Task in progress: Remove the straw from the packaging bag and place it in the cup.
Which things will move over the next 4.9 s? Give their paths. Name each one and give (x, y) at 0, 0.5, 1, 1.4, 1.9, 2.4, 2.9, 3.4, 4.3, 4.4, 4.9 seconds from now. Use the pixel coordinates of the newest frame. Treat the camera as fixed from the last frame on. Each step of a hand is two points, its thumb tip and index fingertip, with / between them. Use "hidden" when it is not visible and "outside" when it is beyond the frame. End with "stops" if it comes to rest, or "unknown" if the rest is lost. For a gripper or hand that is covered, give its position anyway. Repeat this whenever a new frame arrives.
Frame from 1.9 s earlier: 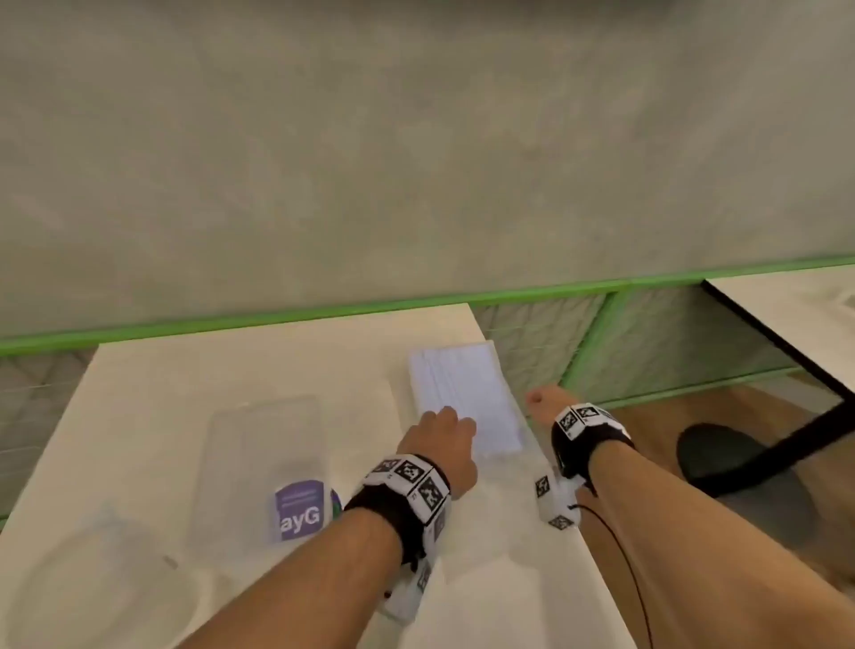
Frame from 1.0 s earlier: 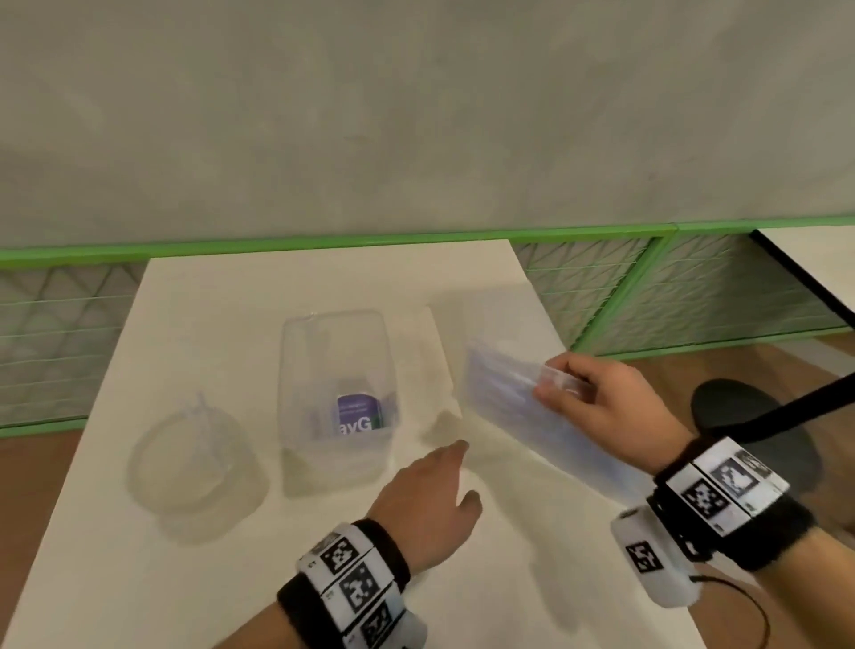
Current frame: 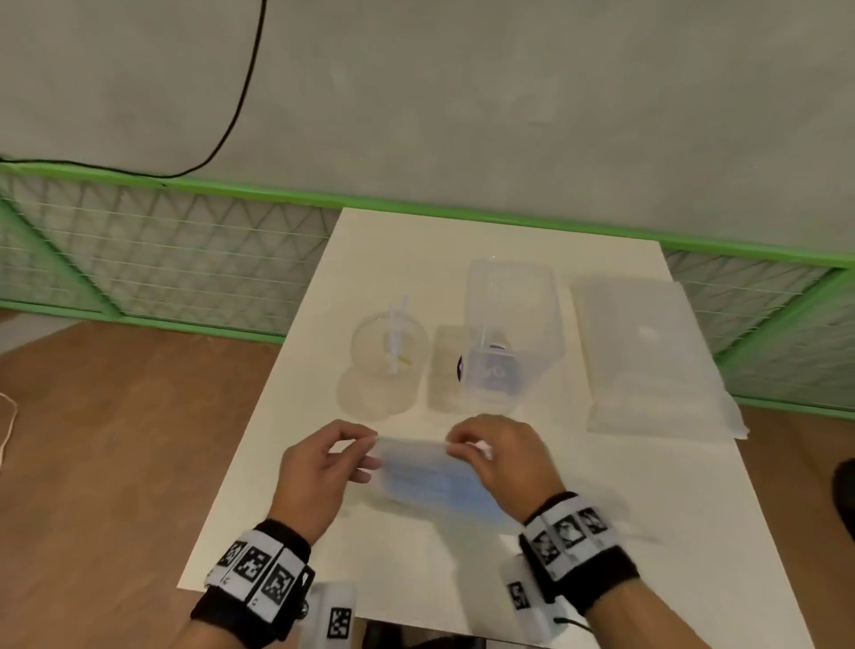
clear plastic bag of straws: (430, 479) (481, 471) (473, 474) (475, 457) (460, 454) (439, 482) (449, 486) (446, 449) (446, 468) (448, 460) (452, 476)
left hand: (365, 441)/(371, 444) (367, 430)/(367, 439) (412, 435)/(388, 450) (416, 433)/(371, 447) (338, 486)/(372, 501) (353, 497)/(380, 429) (367, 496)/(395, 422) (345, 494)/(383, 413) (356, 486)/(392, 406) (351, 495)/(394, 410) (349, 508)/(388, 423)
right hand: (451, 448)/(451, 451) (607, 457)/(610, 447) (555, 444)/(559, 473) (559, 479)/(546, 398) (582, 472)/(541, 396) (526, 489)/(493, 407) (524, 500)/(500, 413) (557, 483)/(525, 410) (521, 472)/(503, 406) (541, 484)/(512, 412) (556, 511)/(520, 440)

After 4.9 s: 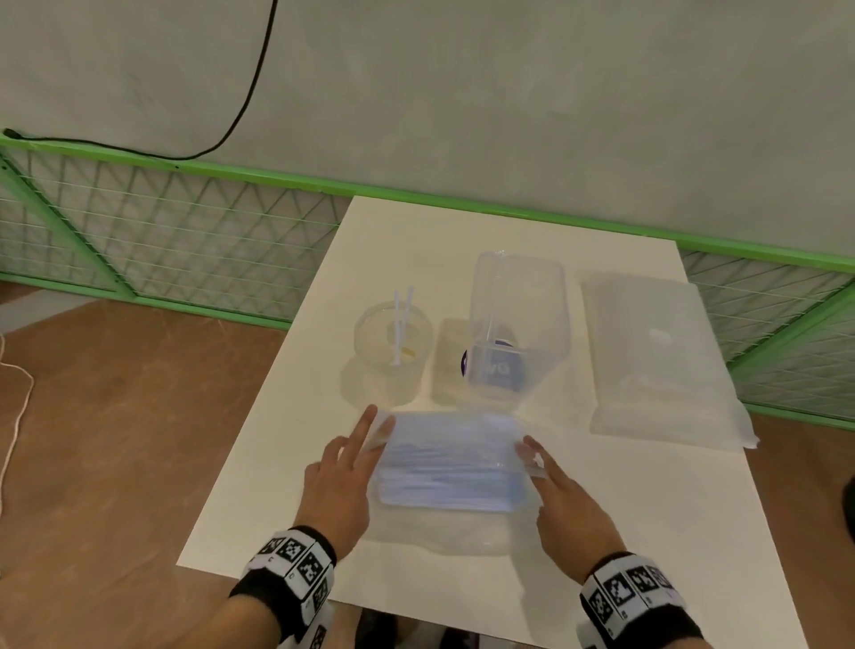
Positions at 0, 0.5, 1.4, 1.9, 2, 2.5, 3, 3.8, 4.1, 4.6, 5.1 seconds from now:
clear plastic bag of straws: (449, 471) (454, 461) (430, 459) stops
bunch of pale blue straws: hidden hidden hidden hidden hidden hidden hidden (459, 470) (448, 472) (428, 278) (393, 335)
left hand: (345, 497)/(388, 415) (360, 480)/(383, 387) (352, 508)/(372, 421) (354, 504)/(368, 415) (355, 504)/(366, 412) (353, 490)/(353, 401) (354, 496)/(358, 403) stops
right hand: (553, 511)/(520, 438) (552, 483)/(534, 402) (440, 551)/(414, 516) (437, 555)/(426, 533) (439, 555)/(428, 535) (449, 542)/(434, 520) (418, 505)/(418, 485) (438, 457)/(461, 475) (427, 461)/(435, 475) (401, 265)/(412, 274) (414, 228)/(468, 209)

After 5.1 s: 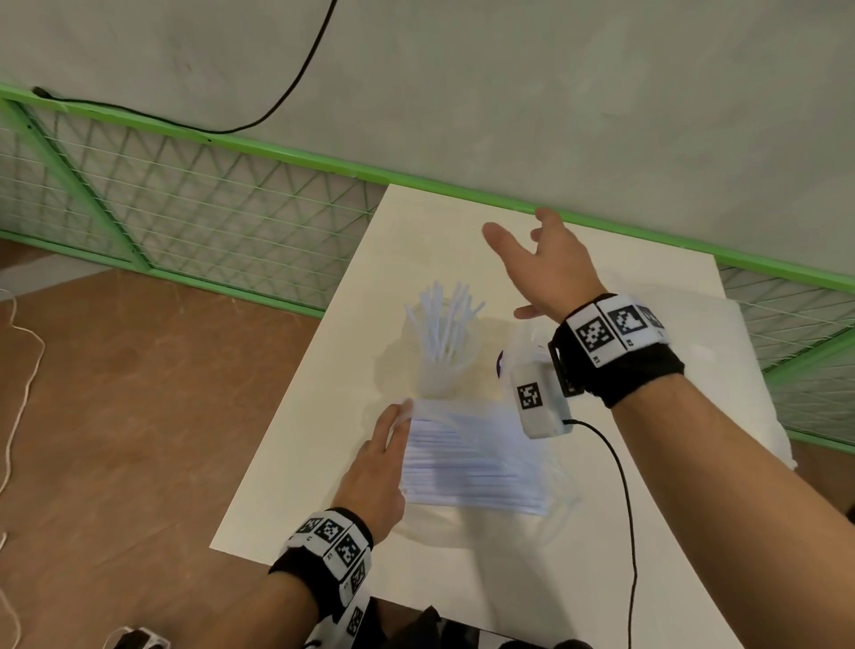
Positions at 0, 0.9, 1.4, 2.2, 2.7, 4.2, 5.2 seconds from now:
bunch of pale blue straws: hidden hidden hidden hidden (462, 492) (446, 328) hidden
left hand: (394, 488)/(405, 398) (381, 500)/(407, 414) (386, 499)/(405, 411) (389, 499)/(405, 409) (385, 499)/(403, 408) (384, 493)/(403, 405) (381, 504)/(402, 415)
right hand: (488, 226)/(537, 209) (462, 548)/(448, 514) (466, 546)/(456, 523) (461, 555)/(453, 527) (440, 485)/(449, 479) (432, 283)/(482, 233) (467, 553)/(452, 517)

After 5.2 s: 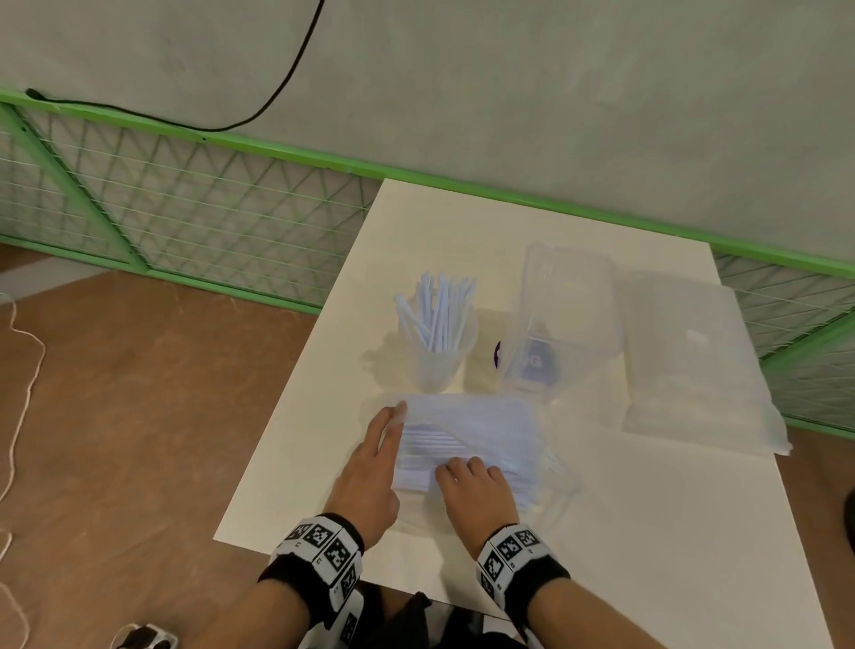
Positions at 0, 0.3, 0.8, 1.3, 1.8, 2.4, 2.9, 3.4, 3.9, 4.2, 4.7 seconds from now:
bunch of pale blue straws: hidden hidden hidden (478, 463) (495, 453) (474, 245) (470, 234) (446, 294) hidden hidden hidden
single pale blue straw: hidden hidden hidden hidden hidden hidden hidden hidden (487, 217) (467, 244) hidden
left hand: (382, 493)/(400, 404) (383, 492)/(400, 403) (384, 490)/(400, 401) (382, 487)/(396, 396) (386, 486)/(401, 396) (383, 481)/(398, 392) (382, 474)/(400, 387) (386, 475)/(398, 386) (383, 475)/(399, 388) (383, 476)/(399, 389) (372, 478)/(389, 390)
right hand: (467, 540)/(453, 505) (461, 521)/(450, 495) (441, 492)/(441, 465) (447, 455)/(456, 473) (460, 450)/(468, 464) (440, 234)/(461, 255) (438, 206)/(461, 236) (403, 302)/(449, 275) (473, 221)/(462, 214) (444, 248)/(448, 240) (392, 341)/(470, 268)

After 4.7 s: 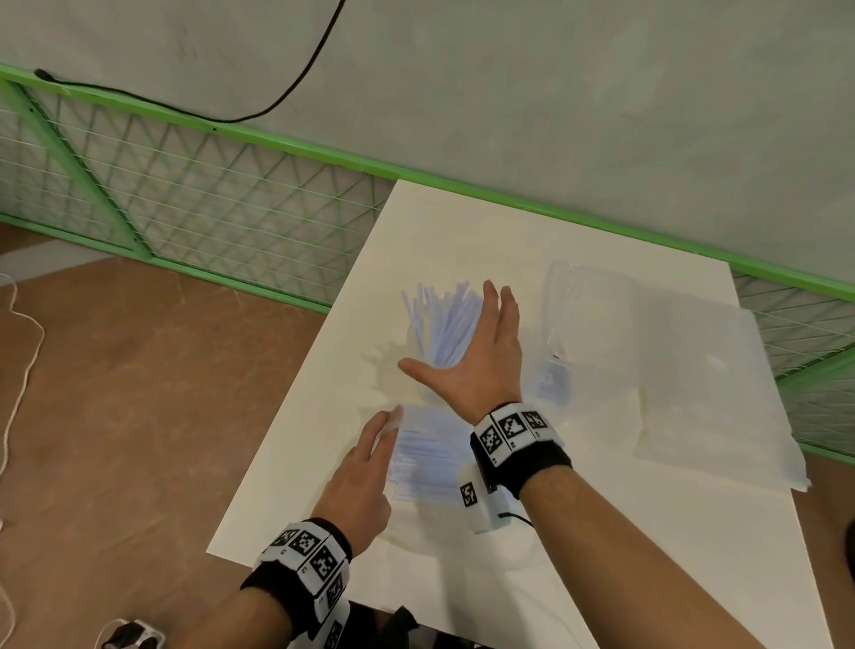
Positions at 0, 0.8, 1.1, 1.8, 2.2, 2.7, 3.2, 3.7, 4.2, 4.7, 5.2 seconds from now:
right hand: (404, 358)/(488, 284) (424, 281)/(419, 279) (442, 294)/(443, 264) (447, 287)/(450, 273) (450, 282)/(438, 265) (466, 555)/(440, 512) (457, 564)/(445, 530) (453, 517)/(441, 500) (444, 511)/(439, 487) (447, 507)/(436, 484) (429, 509)/(432, 488)

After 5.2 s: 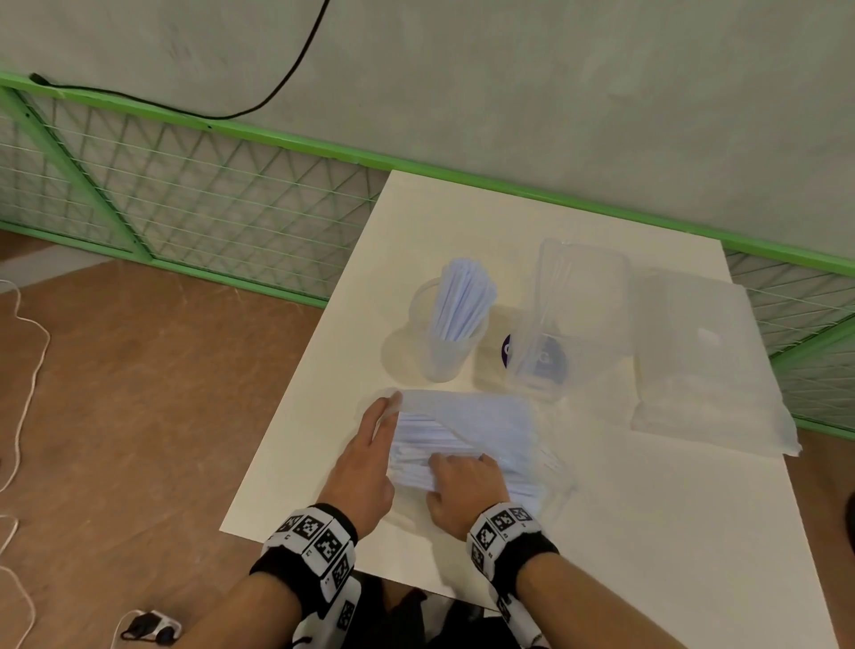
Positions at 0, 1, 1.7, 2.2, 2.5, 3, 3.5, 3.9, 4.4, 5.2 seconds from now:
bunch of pale blue straws: (461, 482) (502, 422) hidden hidden hidden hidden hidden hidden hidden hidden
bunch of pale blue straws: hidden hidden hidden hidden hidden hidden hidden hidden (455, 482) (477, 455)
left hand: (377, 481)/(397, 399) (381, 470)/(399, 393) (379, 467)/(396, 386) (382, 471)/(402, 391) (380, 472)/(397, 396) (376, 473)/(395, 391) (377, 474)/(395, 392) (378, 474)/(396, 392) (375, 475)/(393, 395) (386, 464)/(400, 388)
right hand: (432, 483)/(435, 464) (476, 421)/(487, 437) (438, 253)/(489, 205) (437, 424)/(419, 427) (448, 490)/(430, 462) (444, 475)/(431, 455) (442, 477)/(427, 452) (437, 480)/(430, 454) (429, 481)/(430, 458) (456, 452)/(472, 469)

